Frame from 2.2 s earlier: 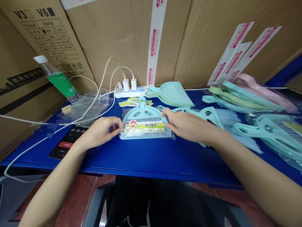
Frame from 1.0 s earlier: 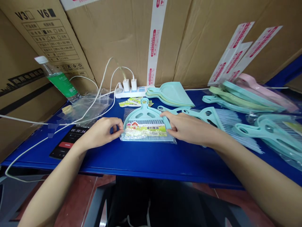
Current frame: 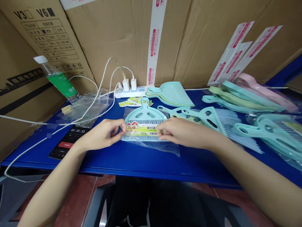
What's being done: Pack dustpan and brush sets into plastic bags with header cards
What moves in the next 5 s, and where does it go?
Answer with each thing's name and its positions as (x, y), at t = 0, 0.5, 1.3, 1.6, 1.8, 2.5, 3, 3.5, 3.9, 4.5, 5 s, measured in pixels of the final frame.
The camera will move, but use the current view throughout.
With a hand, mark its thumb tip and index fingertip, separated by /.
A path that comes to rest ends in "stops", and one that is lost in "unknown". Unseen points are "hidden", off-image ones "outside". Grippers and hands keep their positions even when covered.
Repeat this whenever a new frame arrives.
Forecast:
left hand: (124, 132)/(124, 136) (124, 136)/(126, 143) (133, 142)/(132, 145) (133, 140)/(132, 144) (133, 138)/(131, 143) (133, 136)/(131, 141) (132, 134)/(130, 141) (131, 134)/(129, 139) (129, 131)/(130, 132) (122, 127)/(125, 126) (120, 126)/(125, 124)
right hand: (160, 137)/(165, 141) (161, 138)/(154, 141) (158, 139)/(155, 144) (151, 142)/(158, 147) (153, 147)/(155, 145) (163, 134)/(165, 140) (162, 134)/(156, 136) (162, 128)/(155, 132) (162, 128)/(154, 130) (164, 127)/(152, 128) (167, 128)/(158, 132)

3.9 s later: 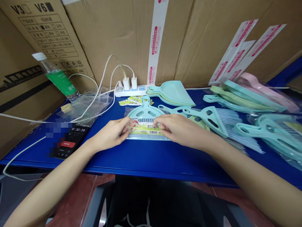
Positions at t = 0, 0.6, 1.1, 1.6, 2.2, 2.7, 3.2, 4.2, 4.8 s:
left hand: (129, 130)/(131, 131) (122, 126)/(126, 125) (121, 124)/(126, 123) (126, 129)/(144, 129) (128, 132)/(146, 133) (127, 134)/(143, 135) (126, 129)/(139, 130) (118, 121)/(126, 128) (129, 130)/(141, 126)
right hand: (163, 127)/(154, 130) (165, 126)/(153, 127) (168, 127)/(159, 131) (167, 129)/(149, 131) (159, 140)/(146, 137) (163, 138)/(155, 142) unknown

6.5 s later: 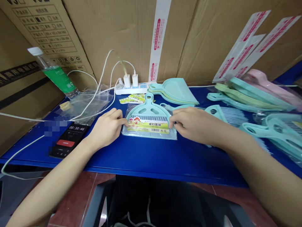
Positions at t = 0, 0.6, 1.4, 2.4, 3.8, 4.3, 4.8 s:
left hand: (120, 121)/(127, 127) (123, 124)/(127, 128) (122, 124)/(129, 127) (120, 123)/(126, 128) (122, 123)/(131, 124) (125, 126)/(139, 126) (127, 128)/(140, 127)
right hand: (175, 122)/(172, 131) (174, 117)/(176, 126) (173, 122)/(174, 131) (174, 125)/(170, 124) (169, 120)/(161, 124) (162, 128)/(152, 133) (161, 129)/(150, 132)

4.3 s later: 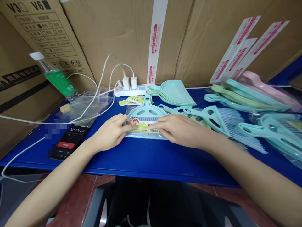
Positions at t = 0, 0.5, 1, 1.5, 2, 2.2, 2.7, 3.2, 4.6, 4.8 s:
left hand: (123, 128)/(138, 127) (126, 130)/(139, 128) (128, 132)/(143, 129) (128, 131)/(141, 129) (128, 131)/(141, 129) (128, 131)/(141, 129) (128, 132)/(142, 129) (129, 132)/(141, 129) (127, 129)/(137, 129) (126, 129)/(138, 130)
right hand: (160, 129)/(150, 134) (159, 130)/(148, 133) (158, 131)/(145, 133) (159, 129)/(147, 132) (160, 128)/(154, 134) (160, 129)/(152, 136) (159, 129)/(152, 136) (163, 129)/(154, 135) (166, 127)/(161, 137) (166, 128)/(157, 134)

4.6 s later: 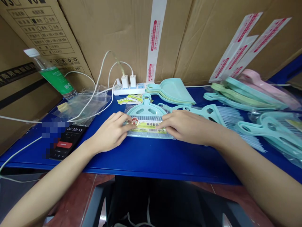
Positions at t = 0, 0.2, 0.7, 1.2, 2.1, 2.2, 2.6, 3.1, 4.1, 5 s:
right hand: (165, 126)/(160, 136) (166, 127)/(156, 133) (171, 125)/(159, 131) (172, 126)/(163, 133) (173, 124)/(165, 132) (172, 124)/(165, 133) (171, 123)/(165, 131) (171, 121)/(161, 127) (170, 120)/(162, 125) (170, 121)/(159, 126)

